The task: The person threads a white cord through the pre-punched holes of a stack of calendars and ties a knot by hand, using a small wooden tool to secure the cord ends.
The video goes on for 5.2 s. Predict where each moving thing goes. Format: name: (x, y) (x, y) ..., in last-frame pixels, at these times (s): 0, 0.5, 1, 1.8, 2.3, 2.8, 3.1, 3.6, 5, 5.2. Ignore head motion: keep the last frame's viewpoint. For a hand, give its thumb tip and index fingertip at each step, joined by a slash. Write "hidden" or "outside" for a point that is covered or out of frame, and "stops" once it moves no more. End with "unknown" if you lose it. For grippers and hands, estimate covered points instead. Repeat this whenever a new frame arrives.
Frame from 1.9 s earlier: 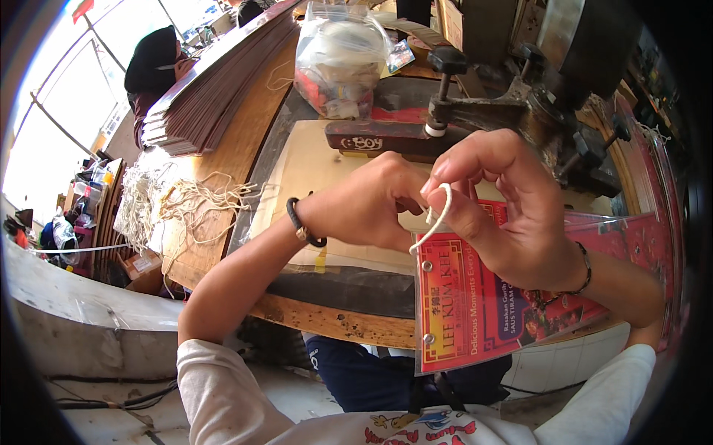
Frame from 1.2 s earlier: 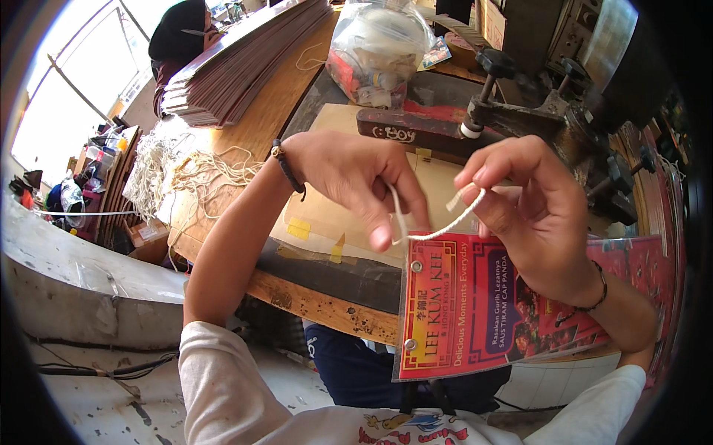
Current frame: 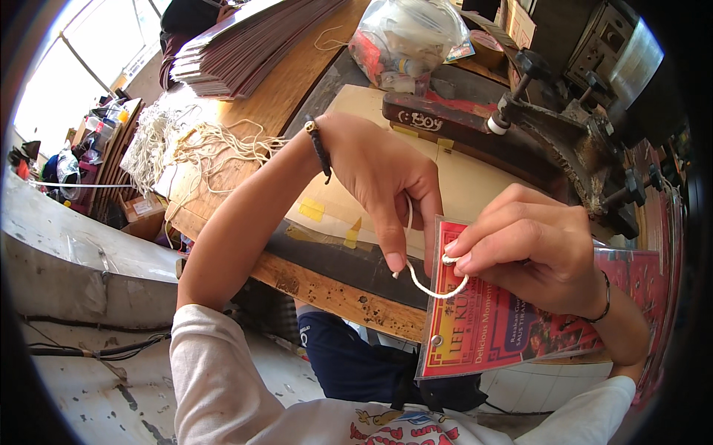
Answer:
white cord: (416, 278) (419, 283) (415, 277) (429, 251) (432, 248) (428, 251) (425, 247) (423, 253) (425, 249) (433, 254)
red Lee Kum Kee calendar: (540, 311) (541, 314) (539, 316) (548, 297) stops
left hand: (406, 273)/(418, 268) (427, 274)/(439, 274) (426, 274)/(439, 266) (444, 250)/(467, 243) (437, 244)/(456, 239) (433, 244)/(447, 239) (438, 247)/(452, 245) (437, 241)/(451, 240) (433, 253)/(447, 244) (432, 252)/(447, 245)
right hand: (464, 273)/(473, 259) (465, 273)/(471, 263) (476, 259)/(471, 257) (493, 227)/(487, 215) (482, 228)/(481, 213) (485, 234)/(472, 223) (481, 241)/(474, 225) (484, 236)/(477, 224) stops

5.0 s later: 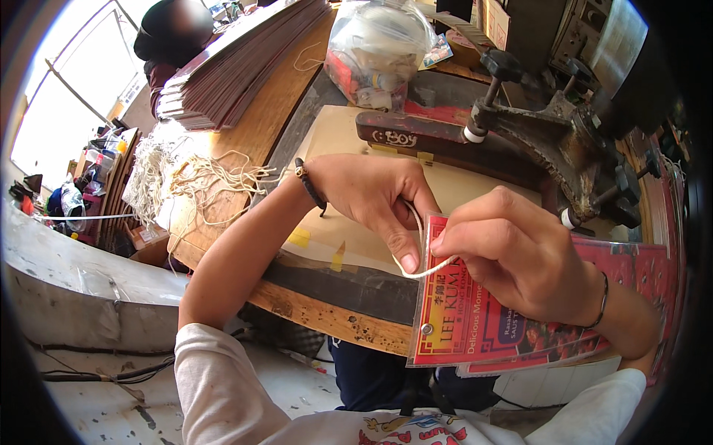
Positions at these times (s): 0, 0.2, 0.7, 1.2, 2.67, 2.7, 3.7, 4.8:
white cord: (402, 270) (409, 276) (402, 272) (395, 270) (403, 274) (408, 276) (389, 202) (406, 237)
left hand: (413, 273)/(431, 261) (411, 273)/(429, 263) (410, 268)/(431, 259) (419, 259)/(431, 257) (420, 272)/(442, 259) (420, 272)/(442, 260) (433, 192)/(399, 214) (447, 213)/(441, 208)
right hand: (462, 248)/(444, 242) (462, 248)/(444, 243) (459, 260)/(441, 249) (458, 259)/(438, 242) (457, 256)/(445, 246) (458, 255)/(445, 246) (468, 206)/(461, 181) (468, 213)/(473, 161)

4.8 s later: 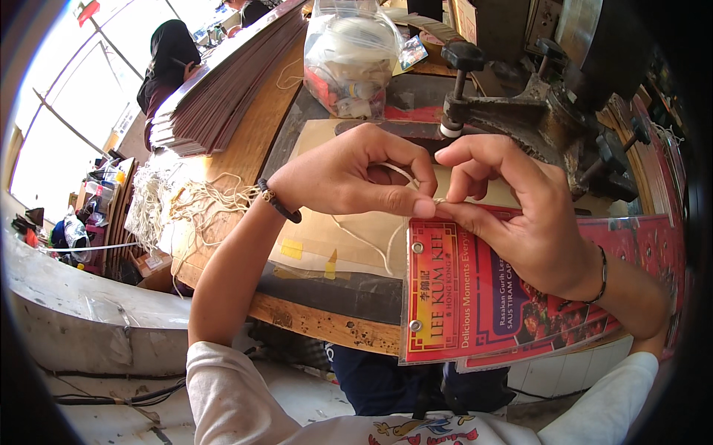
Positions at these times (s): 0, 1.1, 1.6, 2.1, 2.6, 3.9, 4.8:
white cord: (390, 239) (388, 221) (391, 160) (396, 162) (403, 179) (421, 157) (431, 174)
left hand: (428, 211)/(424, 207) (416, 202)/(409, 193) (422, 199)/(425, 186) (429, 200)/(430, 184) (408, 206)/(416, 193) (422, 203)/(419, 197) (431, 194)/(426, 195)
right hand: (449, 208)/(445, 156) (451, 199)/(460, 199) (455, 200)/(474, 207) (460, 189)/(477, 227) (464, 185)/(478, 234) (440, 198)/(426, 184) (442, 179)/(436, 193)

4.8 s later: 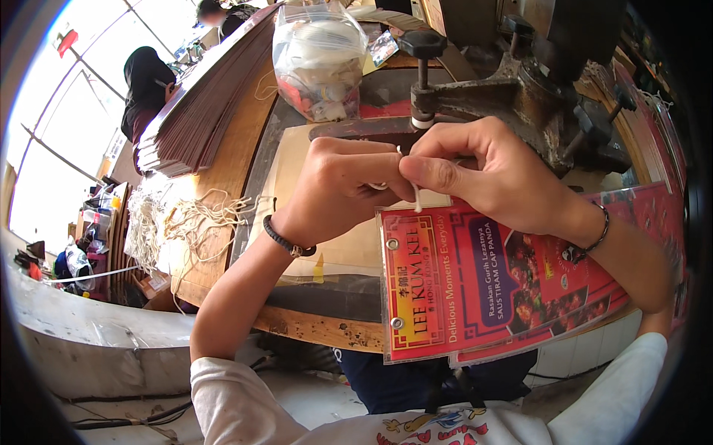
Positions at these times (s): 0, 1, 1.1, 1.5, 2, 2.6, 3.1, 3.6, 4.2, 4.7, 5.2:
white cord: (403, 167) (395, 141) (379, 155) (357, 177) (355, 169) (343, 183) (312, 147) (302, 177) (317, 161) (316, 171) (326, 185)
red Lee Kum Kee calendar: (529, 273) (527, 275) (531, 279) (534, 283) (526, 285) (524, 288) (517, 294) (541, 286) (543, 291) (553, 260) (555, 279)
left hand: (408, 188)/(401, 190) (406, 202)/(401, 196) (408, 218)/(403, 209) (407, 218)/(405, 212) (409, 222)/(405, 208) (391, 241)/(398, 228) (350, 227)/(370, 178) (362, 280)/(393, 241) (381, 272)/(402, 246) (372, 283)/(397, 259) (373, 306)/(404, 285)
right hand: (411, 171)/(411, 186) (417, 207)/(404, 181) (413, 228)/(401, 206) (414, 228)/(402, 215) (412, 234)/(396, 223) (411, 245)/(391, 237) (412, 230)/(400, 220) (405, 258)/(395, 237) (453, 270)/(437, 244) (619, 188)/(607, 177) (606, 187)/(602, 196)

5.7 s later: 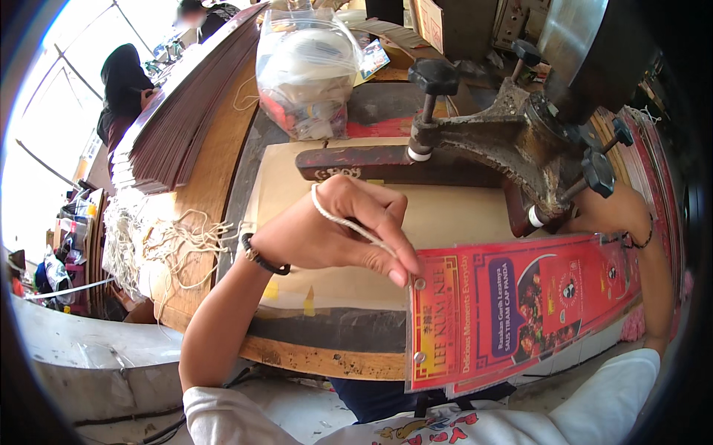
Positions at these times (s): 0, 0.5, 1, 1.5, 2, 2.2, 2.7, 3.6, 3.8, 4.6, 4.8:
white cord: (315, 195) (307, 196) (304, 197) (316, 198) (293, 199) (293, 202) (285, 199) (293, 206) (295, 206) (306, 203) (305, 208)
wooden-handled awl: hidden (632, 221) (525, 254) (530, 235) (518, 222) (514, 222) (509, 223) (520, 230) (515, 231) (506, 252) (515, 241)
left hand: (400, 289)/(416, 265) (415, 284)/(427, 262) (403, 292)/(411, 276) (411, 290)/(423, 271) (398, 254)/(397, 246) (402, 259)/(386, 239) (408, 281)/(418, 238) (397, 261)/(400, 250) (397, 262)/(401, 251) (407, 274)/(412, 257) (410, 272)/(415, 259)
right hand: (567, 233)/(564, 202) (642, 236)/(649, 209) (502, 265)/(490, 252) (506, 230)/(489, 228) (507, 216)/(491, 218) (502, 217)/(487, 213) (487, 224)/(476, 217) (509, 229)/(489, 222) (503, 231)/(486, 223) (478, 271)/(479, 254) (483, 267)/(482, 247)

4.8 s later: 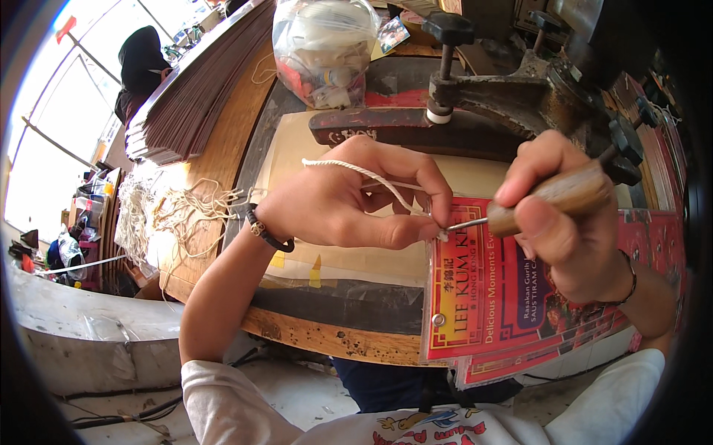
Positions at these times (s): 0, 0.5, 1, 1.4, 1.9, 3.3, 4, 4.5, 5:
white cord: (314, 162) (319, 165) (314, 177) (312, 182) (317, 181) (320, 181) stops
wooden-handled awl: (541, 202) (533, 214) (537, 197) (526, 211) (528, 213) (526, 223) stops
right hand: (507, 229)/(506, 211) (496, 239)/(499, 216) (504, 231)/(491, 210) (494, 240)/(486, 221) (493, 246)/(488, 216) (485, 253)/(492, 230) (489, 257)/(492, 226) (496, 253)/(499, 230) (489, 246)/(492, 234)

